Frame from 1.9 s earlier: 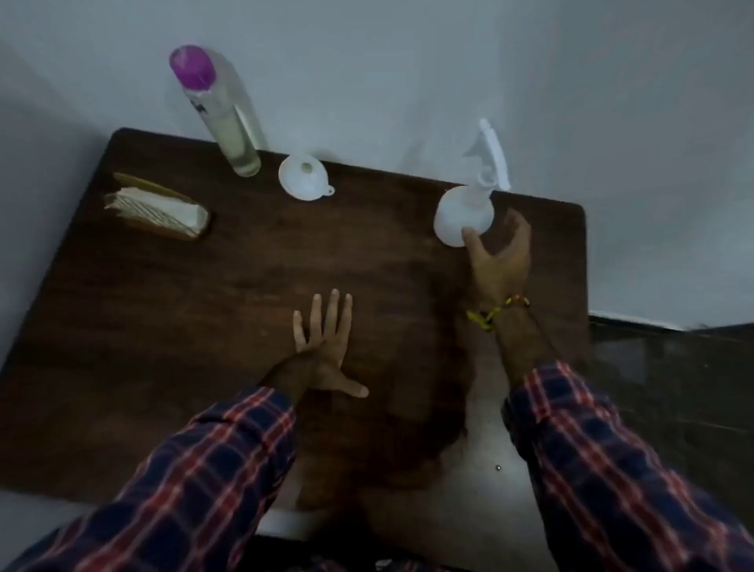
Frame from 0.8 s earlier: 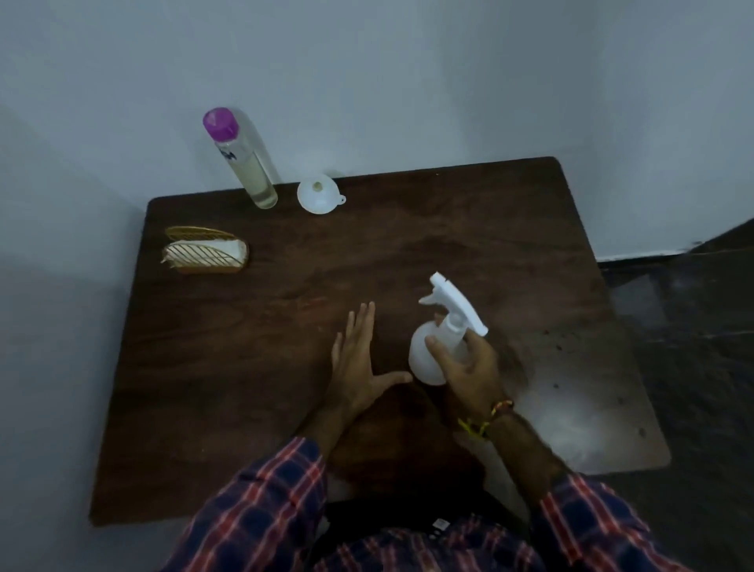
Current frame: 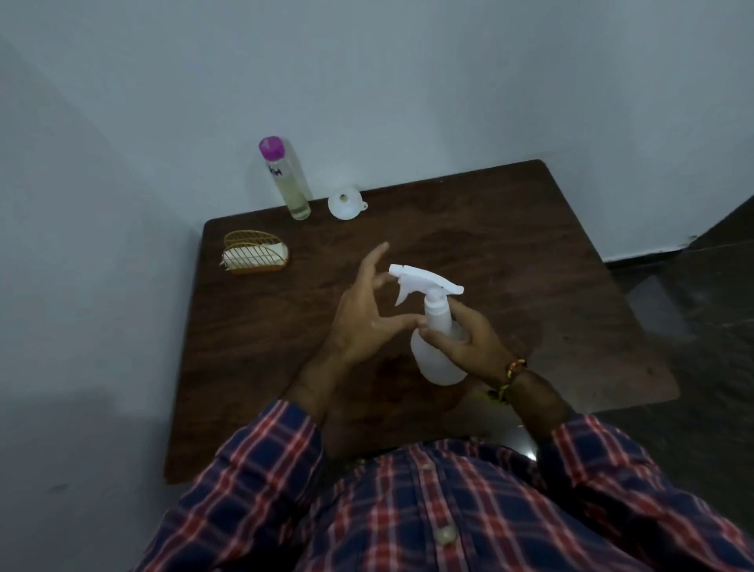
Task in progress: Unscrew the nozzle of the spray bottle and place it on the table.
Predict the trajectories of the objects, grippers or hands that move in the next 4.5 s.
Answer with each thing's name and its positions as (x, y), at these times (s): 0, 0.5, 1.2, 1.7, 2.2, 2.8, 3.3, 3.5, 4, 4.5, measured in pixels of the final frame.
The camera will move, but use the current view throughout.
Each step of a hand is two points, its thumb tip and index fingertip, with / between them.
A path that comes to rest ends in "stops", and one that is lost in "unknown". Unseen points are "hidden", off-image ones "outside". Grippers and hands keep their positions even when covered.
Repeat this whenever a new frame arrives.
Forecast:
white plastic spray bottle body: (438, 350) (443, 336) (425, 311) (422, 307) (423, 299) (422, 303) (422, 306) (425, 314) (459, 317) (449, 303)
white trigger nozzle with tube: (425, 283) (421, 257) (368, 247) (374, 233) (380, 218) (377, 227) (359, 216) (334, 200) (250, 210) (281, 317)
left hand: (429, 318)/(394, 249) (444, 276)/(441, 258) (402, 249)/(378, 240) (403, 256)/(382, 235) (398, 244)/(399, 222) (401, 251)/(393, 233) (387, 235)/(368, 212) (365, 215)/(348, 203) (288, 211)/(268, 209) (307, 307)/(300, 310)
right hand: (419, 325)/(420, 311) (422, 308)/(413, 283) (412, 314)/(425, 277) (409, 306)/(426, 274) (421, 293)/(422, 266) (409, 304)/(417, 268) (409, 313)/(420, 275) (415, 325)/(424, 287) (450, 327)/(459, 291) (436, 307)/(454, 280)

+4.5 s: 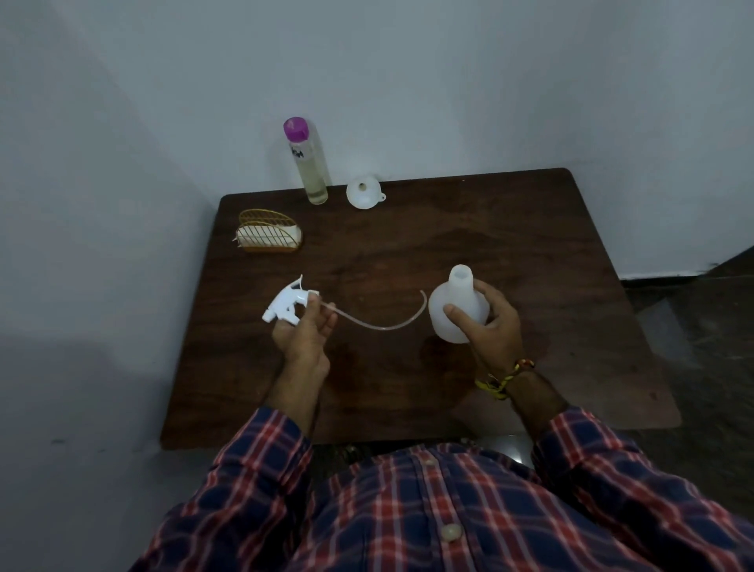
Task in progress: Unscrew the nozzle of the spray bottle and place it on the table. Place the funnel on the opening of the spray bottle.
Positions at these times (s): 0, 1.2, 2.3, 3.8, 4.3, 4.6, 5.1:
white plastic spray bottle body: (458, 307) (443, 323) stops
white trigger nozzle with tube: (289, 302) (310, 366) stops
small white funnel: (364, 192) (364, 192) (364, 192) (405, 223) (480, 253) (476, 273) (462, 281)
left hand: (316, 295)/(308, 297) (314, 363)/(313, 378) (399, 290)/(366, 259) (358, 278)/(342, 261) (427, 327)/(413, 287) (453, 352)/(423, 294) (455, 341)/(431, 300)
right hand: (445, 309)/(466, 283) (444, 329)/(457, 310) (474, 270)/(475, 263) (422, 226)/(424, 228) (493, 256)/(493, 262) (486, 274)/(486, 282) (476, 275)/(475, 282)

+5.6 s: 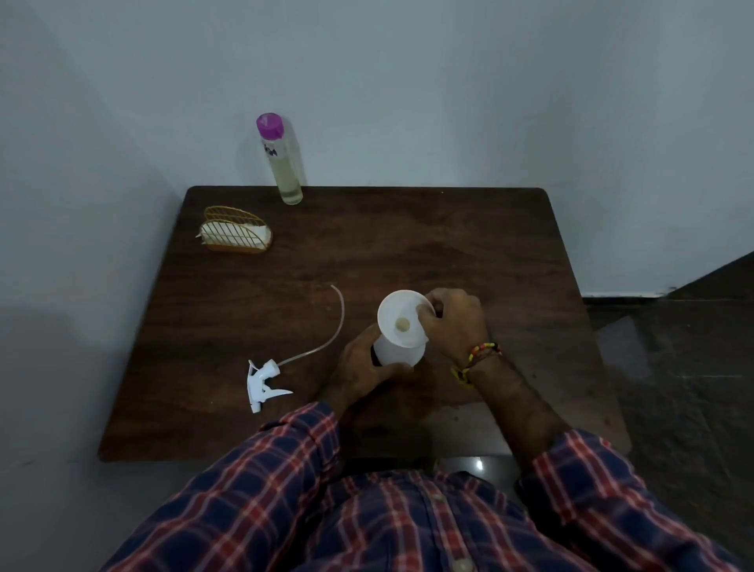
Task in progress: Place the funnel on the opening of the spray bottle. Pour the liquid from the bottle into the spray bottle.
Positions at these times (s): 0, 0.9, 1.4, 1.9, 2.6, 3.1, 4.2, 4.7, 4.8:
tall clear bottle of yellowish liquid: (283, 170) (283, 170) (283, 170) (278, 164) (318, 161) (461, 157) (499, 218) (488, 234) (485, 236)
purple bottle cap: (270, 125) (270, 125) (270, 125) (268, 127) (308, 95) (482, 30) (529, 108) (514, 139) (503, 142)
left hand: (412, 365)/(388, 323) (300, 310)/(282, 283) (303, 339)/(280, 280) (307, 337)/(283, 279) (275, 243)/(261, 230) (484, 60)/outside (609, 132)/(544, 86) (549, 171)/(579, 106) (542, 175)/(553, 118)
right hand: (421, 303)/(421, 303) (335, 226)/(353, 206) (263, 187)/(294, 180) (252, 161)/(277, 152) (286, 153)/(311, 137) (442, 128)/(464, 73) (477, 200)/(525, 161) (461, 213)/(507, 175) (459, 219)/(505, 179)

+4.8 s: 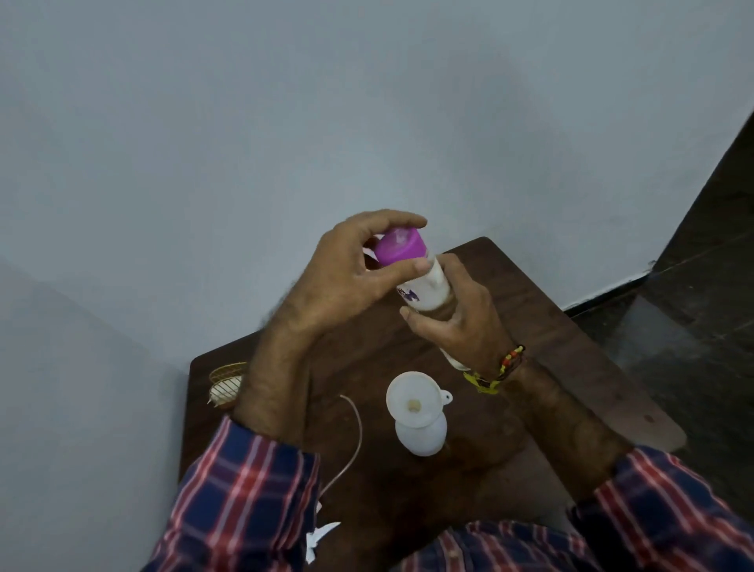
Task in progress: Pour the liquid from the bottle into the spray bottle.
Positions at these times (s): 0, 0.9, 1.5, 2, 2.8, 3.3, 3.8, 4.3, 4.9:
tall clear bottle of yellowish liquid: (434, 305) (430, 308) (426, 310) (435, 309) (456, 331) (477, 347) (470, 365) (465, 380) (487, 360)
purple bottle cap: (401, 245) (405, 254) (379, 246) (353, 260) (368, 450) (388, 466) hidden hidden hidden
left hand: (430, 260)/(421, 221) (434, 266)/(427, 236) (421, 237)/(377, 240) (385, 246)/(357, 248) (396, 452)/(363, 433) (412, 483)/(381, 450) (451, 427)/(388, 359) (444, 414)/(398, 370) (444, 418)/(397, 372)
right hand: (399, 306)/(419, 264) (400, 315)/(416, 268) (396, 320)/(410, 275) (408, 320)/(424, 284) (423, 347)/(441, 318) (442, 361)/(461, 332) (453, 390)/(460, 352) (461, 408)/(454, 364) (473, 386)/(453, 350)

